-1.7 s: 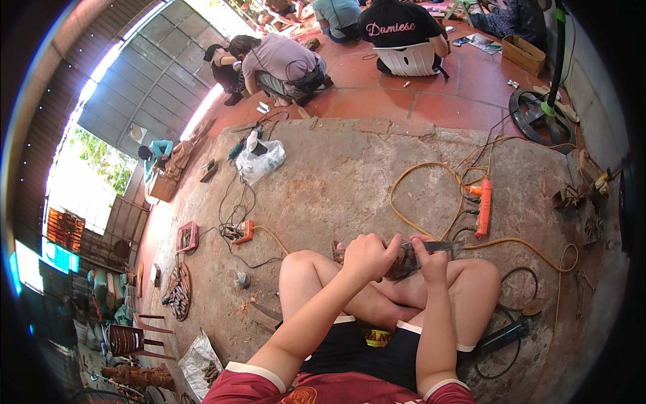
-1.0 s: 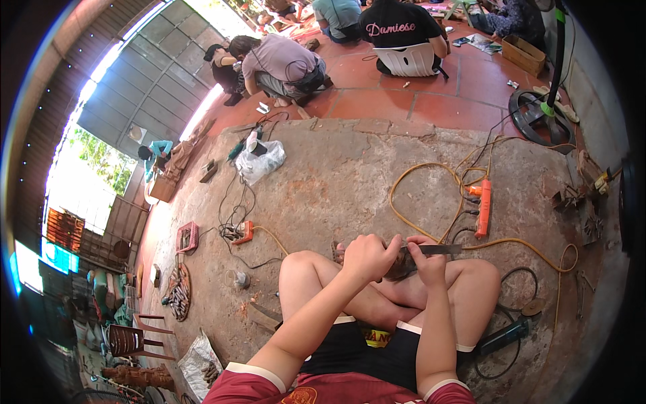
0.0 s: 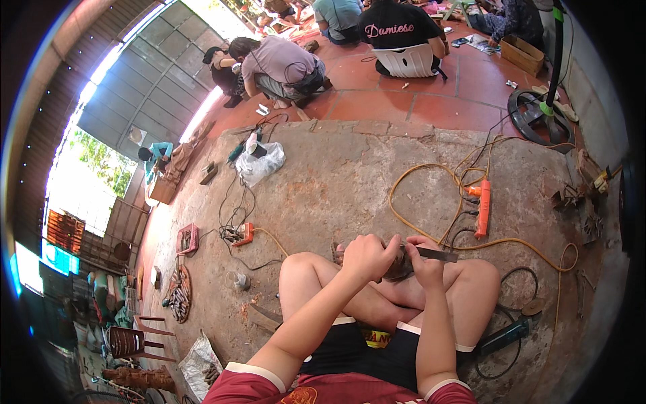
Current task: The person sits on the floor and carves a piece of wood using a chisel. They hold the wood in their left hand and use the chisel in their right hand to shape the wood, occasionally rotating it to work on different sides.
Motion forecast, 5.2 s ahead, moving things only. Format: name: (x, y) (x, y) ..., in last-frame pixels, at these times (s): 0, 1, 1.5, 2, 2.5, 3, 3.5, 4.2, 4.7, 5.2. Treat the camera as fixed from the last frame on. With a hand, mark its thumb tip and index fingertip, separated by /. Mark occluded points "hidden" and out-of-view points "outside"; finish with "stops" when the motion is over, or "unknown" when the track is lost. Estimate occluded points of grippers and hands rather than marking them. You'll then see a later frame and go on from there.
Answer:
brown wooden carving: (398, 265) (397, 265) (397, 265) (398, 265) (398, 266) (400, 263) (401, 261) (399, 259) (394, 251) (392, 254)
left hand: (397, 237)/(380, 255) (397, 237)/(380, 255) (397, 237)/(381, 255) (396, 237)/(380, 255) (396, 238)/(380, 255) (397, 237)/(380, 255) (397, 238)/(380, 255) (393, 231)/(376, 249) (396, 214)/(376, 230) (391, 221)/(376, 233)
right hand: (408, 246)/(408, 250) (407, 247)/(407, 250) (407, 247)/(408, 250) (406, 249)/(408, 251) (408, 247)/(409, 248) (414, 243)/(416, 244) (421, 239)/(420, 238) (420, 237)/(420, 238) (423, 236)/(420, 237) (406, 247)/(407, 250)

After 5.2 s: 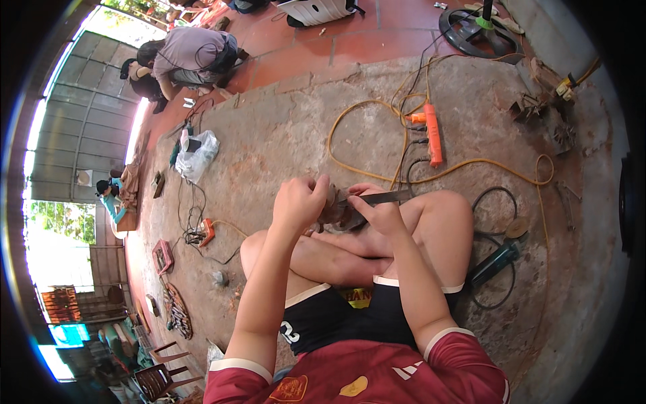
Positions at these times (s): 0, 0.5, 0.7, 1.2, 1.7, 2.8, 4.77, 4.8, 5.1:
brown wooden carving: (337, 211) (307, 226) (313, 223) (306, 227) (311, 229) (314, 223) (305, 222) stops
flat steel chisel blade: (382, 198) (354, 211) (375, 196) (360, 202) (363, 199) (370, 196) (359, 200) (360, 199) (353, 208)
left hand: (324, 178)/(314, 194) (280, 219)/(287, 214) (265, 224)/(276, 219) (261, 239)/(272, 232) (267, 241)/(275, 232) (268, 223)/(277, 216) (259, 222)/(270, 216) (258, 222)/(270, 216) (260, 227)/(271, 219)
right hand: (351, 200)/(354, 202) (331, 213)/(335, 212) (351, 191)/(354, 197) (339, 200)/(346, 202) (344, 202)/(348, 202) (351, 196)/(356, 198) (340, 202)/(345, 204) (341, 200)/(346, 202) (332, 205)/(335, 210)

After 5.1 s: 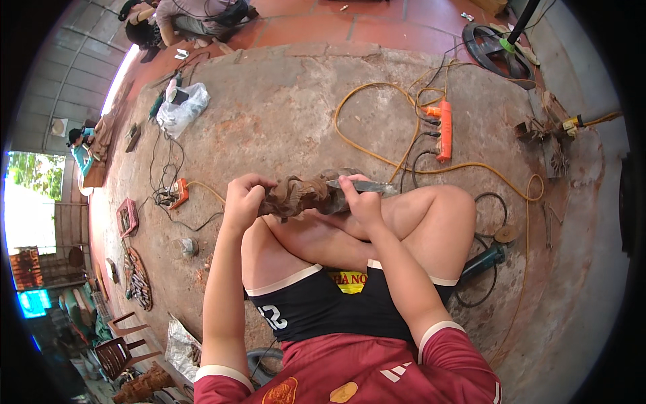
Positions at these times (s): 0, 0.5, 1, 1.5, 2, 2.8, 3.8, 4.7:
brown wooden carving: (306, 196) (312, 207) (309, 209) (308, 208) (308, 208) (310, 209) (315, 220) (313, 226)
flat steel chisel blade: (363, 186) (361, 205) (358, 211) (356, 207) (354, 201) (348, 223) (358, 222) (352, 223)
left hand: (260, 191)/(271, 184) (264, 219)/(275, 207) (264, 222)/(276, 211) (265, 224)/(275, 212) (264, 222)/(275, 212) (270, 222)/(280, 212) (280, 239)/(289, 227) (285, 244)/(292, 232)
right hand: (342, 179)/(342, 185) (335, 196)/(336, 202) (334, 203)/(336, 213) (331, 203)/(333, 212) (332, 197)/(335, 205) (325, 207)/(326, 213) (332, 208)/(338, 220) (327, 212)/(330, 217)

